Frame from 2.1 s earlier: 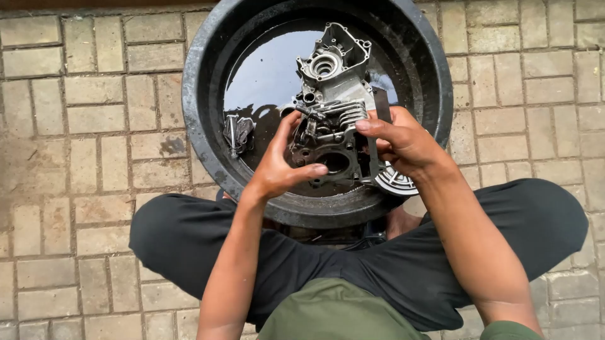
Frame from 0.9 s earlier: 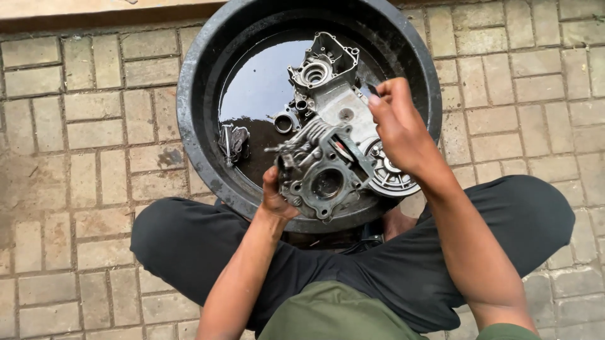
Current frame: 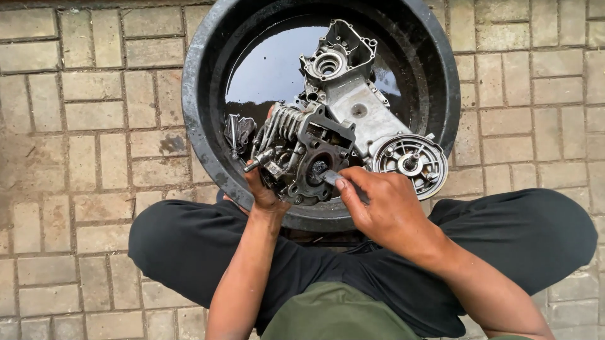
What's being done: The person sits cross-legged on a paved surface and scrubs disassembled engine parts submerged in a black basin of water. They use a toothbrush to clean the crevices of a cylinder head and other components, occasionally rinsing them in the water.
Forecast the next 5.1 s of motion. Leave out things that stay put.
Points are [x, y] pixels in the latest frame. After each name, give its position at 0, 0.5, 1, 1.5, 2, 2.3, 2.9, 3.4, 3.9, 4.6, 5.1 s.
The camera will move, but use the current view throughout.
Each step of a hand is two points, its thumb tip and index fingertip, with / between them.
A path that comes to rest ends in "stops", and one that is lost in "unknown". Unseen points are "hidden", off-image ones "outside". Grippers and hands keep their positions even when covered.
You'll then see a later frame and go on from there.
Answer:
finned metal cylinder head: [302, 154] [298, 152] [297, 151] [291, 147] [293, 142] [297, 143] [297, 143] [304, 148] stops
flat metal scraper blade: [332, 178] [327, 179] [327, 176] [327, 173] [319, 171] [331, 164] [339, 161] [346, 154] [354, 138] [344, 146] [339, 152]
left hand: [248, 162]/[280, 135] [248, 164]/[276, 140] [248, 163]/[273, 142] [249, 160]/[272, 140] [243, 165]/[268, 137] [249, 160]/[274, 133] [242, 158]/[271, 125] [250, 156]/[282, 125] [262, 158]/[289, 127] [275, 156]/[293, 132] [275, 151]/[291, 122]
right hand: [342, 179]/[337, 180] [340, 182]/[323, 187] [340, 178]/[325, 184] [339, 174]/[326, 182] [327, 176]/[326, 202] [321, 171]/[329, 173] [313, 174]/[333, 172] [308, 180]/[344, 167] [316, 166]/[354, 157] [347, 151]/[346, 143] [344, 157]/[342, 153]

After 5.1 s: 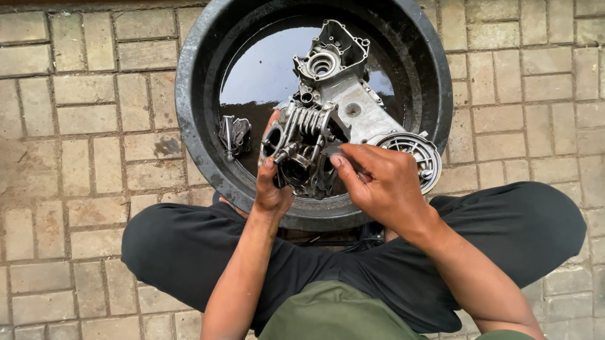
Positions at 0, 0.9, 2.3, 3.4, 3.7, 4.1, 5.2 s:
finned metal cylinder head: [302, 148] [302, 144] [303, 194] [310, 192] [308, 192] [311, 191] [316, 192]
flat metal scraper blade: [334, 151] [343, 139] hidden hidden hidden hidden hidden
left hand: [270, 152]/[285, 123] [271, 150]/[272, 111] [300, 181]/[283, 175] [311, 187]/[292, 170] [298, 179]/[292, 168] [304, 174]/[302, 166] [319, 192]/[305, 173]
right hand: [338, 156]/[337, 152] [326, 158]/[342, 147] [301, 148]/[309, 162] [317, 152]/[317, 161] [314, 155]/[316, 165] [323, 161]/[320, 173] [326, 161]/[321, 178]

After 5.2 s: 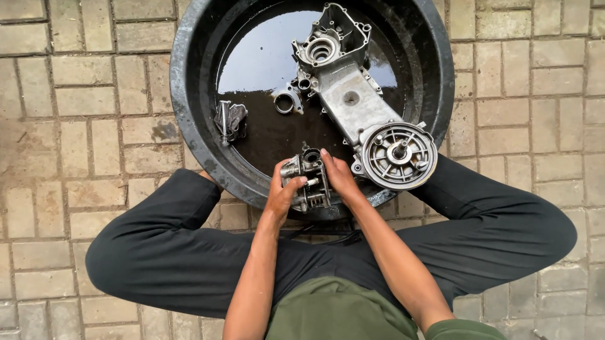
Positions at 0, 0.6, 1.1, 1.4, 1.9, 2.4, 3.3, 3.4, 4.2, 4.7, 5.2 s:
finned metal cylinder head: [307, 180] [314, 181] [309, 189] [305, 194] [307, 192] [308, 192] [308, 203] stops
flat metal scraper blade: hidden hidden hidden hidden hidden hidden [334, 203] [331, 207] [338, 183] [341, 180] [349, 187]
left hand: [309, 180]/[297, 161] [317, 182]/[301, 160] [310, 194]/[292, 169] [301, 187]/[291, 173] [298, 181]/[297, 167] [313, 172]/[314, 166] [305, 179]/[310, 168] stops
right hand: [319, 150]/[313, 167] [330, 152]/[321, 168] [325, 157]/[314, 168] [321, 163]/[309, 179] [322, 163]/[311, 176] [323, 164]/[313, 178] [342, 206]/[338, 203] [337, 211]/[335, 210] [330, 188]/[332, 198] [329, 190]/[327, 193] [327, 193]/[331, 193]

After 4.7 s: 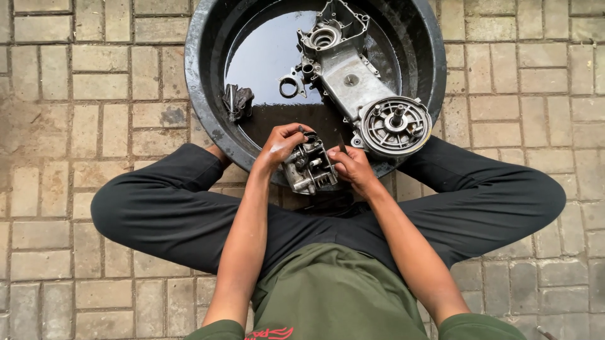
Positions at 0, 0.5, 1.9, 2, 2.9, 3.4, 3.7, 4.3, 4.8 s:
finned metal cylinder head: [310, 165] [311, 164] [304, 173] [304, 174] [310, 171] [312, 172] [294, 151] [246, 119] [258, 123]
left hand: [305, 139]/[312, 130] [306, 139]/[313, 130] [314, 147]/[320, 137] [316, 148]/[324, 139] [312, 142]/[319, 134] [312, 149]/[320, 141] [291, 154]/[291, 142] [234, 129]/[233, 122] [241, 132]/[242, 130]
right hand: [330, 152]/[328, 156] [328, 154]/[331, 154] [323, 172]/[333, 151] [324, 172]/[334, 153] [322, 164]/[333, 160] [321, 166]/[331, 165] [304, 148]/[320, 145] [250, 131]/[279, 119] [259, 135]/[288, 125]

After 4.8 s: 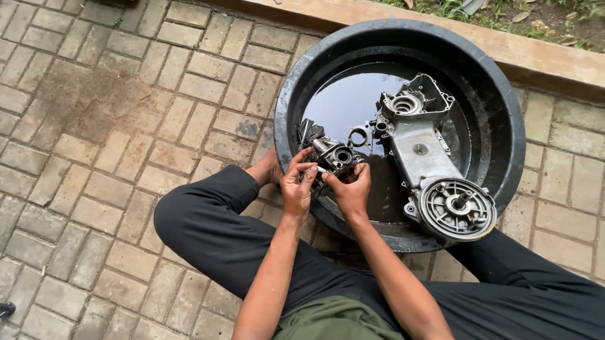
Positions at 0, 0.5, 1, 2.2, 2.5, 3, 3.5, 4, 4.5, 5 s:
finned metal cylinder head: [331, 163] [339, 167] [357, 174] [350, 181] [349, 177] [352, 173] [354, 179] [362, 187] [365, 197] [361, 207]
left hand: [316, 167]/[317, 165] [331, 176]/[330, 169] [341, 171]/[342, 175] [330, 176]/[330, 159] [321, 171]/[323, 154] [330, 168]/[329, 149] [334, 176]/[330, 165] [347, 187]/[353, 160] [363, 211]/[357, 183] [369, 186]/[360, 195]
right hand: [327, 173]/[356, 173] [332, 176]/[362, 177] [348, 185]/[377, 187] [347, 185]/[376, 189] [343, 179]/[375, 181] [342, 181]/[378, 178] [348, 187]/[382, 183] [356, 209]/[389, 189] [384, 228]/[385, 192] [379, 231]/[378, 197]

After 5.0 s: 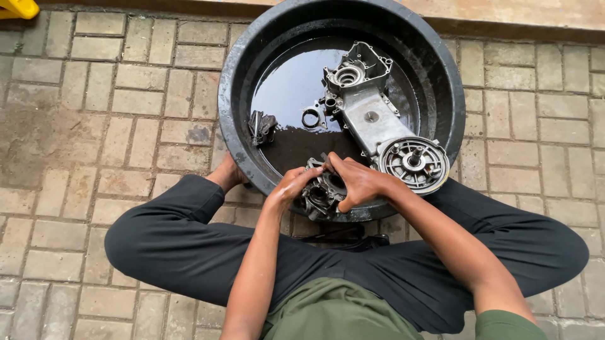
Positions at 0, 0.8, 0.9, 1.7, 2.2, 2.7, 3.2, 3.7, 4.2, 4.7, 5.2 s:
finned metal cylinder head: [321, 189] [327, 193] [326, 191] [327, 190] [311, 172] [328, 182] stops
flat metal scraper blade: [327, 161] [353, 181] [349, 186] [355, 184] [342, 198] [349, 206] [347, 204] [348, 203] [339, 210] stops
left hand: [325, 166]/[319, 177] [320, 180]/[317, 181] [321, 179]/[319, 181] [324, 183]/[321, 183] [305, 179]/[301, 183] [325, 184]/[320, 188] [323, 183]/[318, 188] [323, 182]/[319, 189] [317, 184]/[314, 189] stops
right hand: [343, 208]/[335, 175] [356, 184]/[368, 192] [353, 188]/[366, 197] [358, 188]/[360, 193] [346, 202]/[347, 198] [353, 212]/[355, 217] [352, 208]/[351, 217] [354, 205]/[350, 216] [344, 211]/[340, 219] [342, 211]/[340, 222] [345, 211]/[345, 222]

